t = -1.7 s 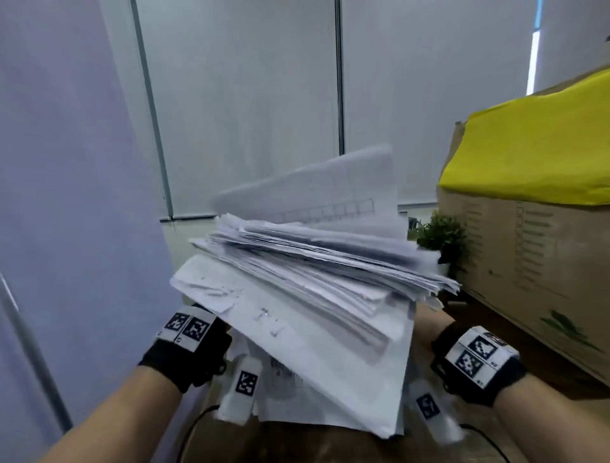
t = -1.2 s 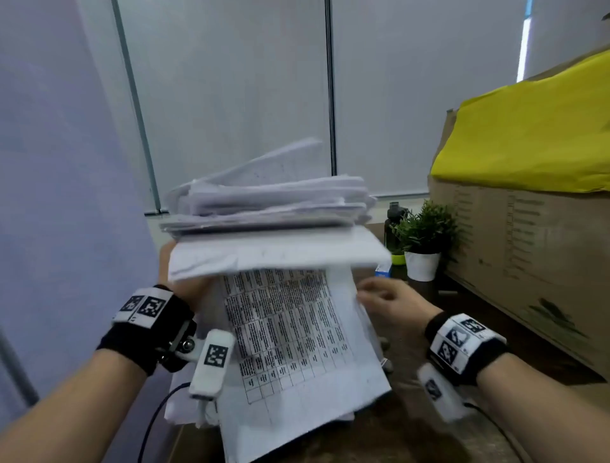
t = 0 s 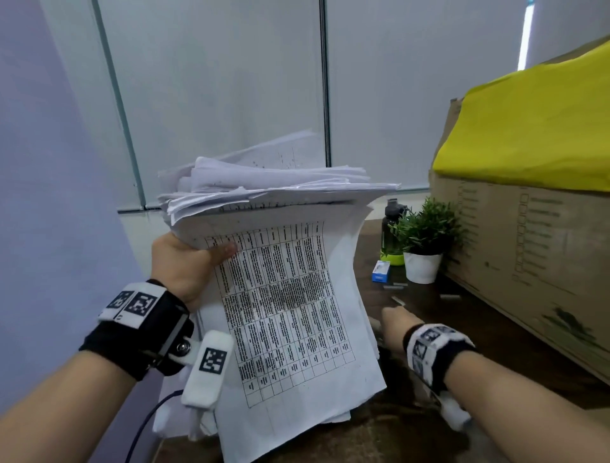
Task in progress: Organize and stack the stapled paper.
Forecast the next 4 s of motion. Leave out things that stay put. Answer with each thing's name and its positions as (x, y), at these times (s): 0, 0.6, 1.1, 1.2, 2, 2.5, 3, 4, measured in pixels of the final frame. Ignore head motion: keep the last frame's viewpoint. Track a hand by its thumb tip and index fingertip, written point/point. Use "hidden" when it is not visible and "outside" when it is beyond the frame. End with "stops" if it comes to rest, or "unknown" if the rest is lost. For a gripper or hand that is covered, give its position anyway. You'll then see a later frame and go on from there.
stack of printed papers: (281, 296) (310, 231) (305, 232) (326, 234) (334, 268) (337, 339) (337, 352) (337, 348)
left hand: (237, 245)/(226, 231) (234, 205)/(214, 233) (230, 238)/(238, 242) (220, 247)/(225, 238) (175, 243)/(226, 243) (234, 366)/(235, 318) (249, 307)/(213, 257) (221, 273)/(226, 273)
right hand: (381, 332)/(381, 324) (410, 327)/(349, 316) (412, 270)/(408, 247) (445, 267)/(430, 240) (451, 280)/(437, 260) (432, 356)/(423, 314) (424, 353)/(414, 311) (408, 303)/(422, 250)

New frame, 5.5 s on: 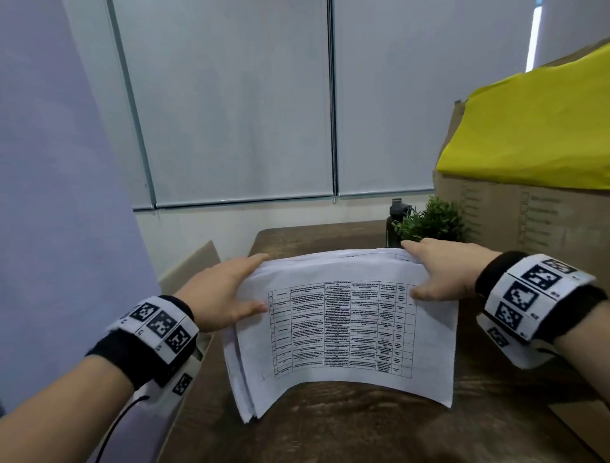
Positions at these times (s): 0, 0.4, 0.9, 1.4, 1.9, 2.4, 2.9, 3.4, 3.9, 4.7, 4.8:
stack of printed papers: (340, 327) (336, 336) (344, 287) (339, 240) (348, 289) (338, 295) (342, 307) (339, 312) (336, 297) (330, 294) (329, 301)
left hand: (267, 301)/(267, 252) (241, 297)/(259, 283) (251, 273)/(213, 256) (314, 211)/(279, 194) (317, 223)/(279, 161) (300, 228)/(258, 180) (295, 226)/(291, 223) (270, 231)/(269, 209) (290, 219)/(287, 218) (299, 316)/(283, 309) (296, 315)/(280, 309)
right hand: (404, 291)/(400, 247) (343, 310)/(328, 249) (377, 262)/(402, 254) (356, 271)/(367, 241) (378, 217)/(395, 142) (381, 236)/(398, 175) (398, 228)/(390, 199) (382, 269)/(383, 219) (376, 220)/(389, 218) (377, 364)/(367, 339) (377, 364)/(368, 340)

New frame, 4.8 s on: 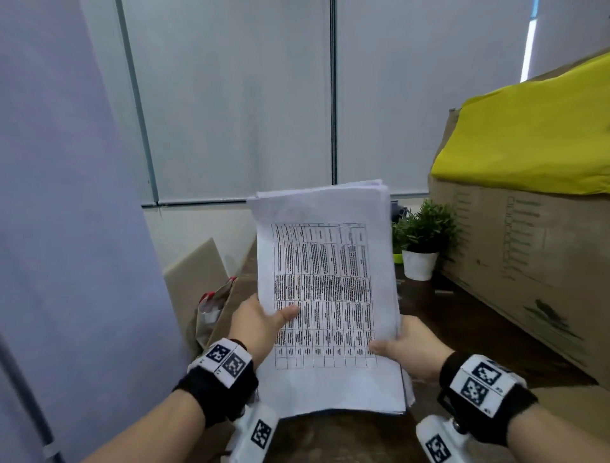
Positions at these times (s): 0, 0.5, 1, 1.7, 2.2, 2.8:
stack of printed papers: (326, 298) (340, 376) (338, 375) (343, 375) stops
beige stapler: hidden (353, 286) (353, 286) (353, 286) (353, 264) (343, 261)
left hand: (297, 304)/(282, 299) (280, 359)/(268, 387) (277, 364)/(265, 373) (281, 323)/(271, 337) (335, 280)/(328, 274) (310, 282)/(319, 282)
right hand: (370, 349)/(363, 327) (383, 394)/(405, 404) (377, 385)/(389, 385) (412, 320)/(416, 320) (384, 287)/(374, 287) (356, 286)/(353, 286)

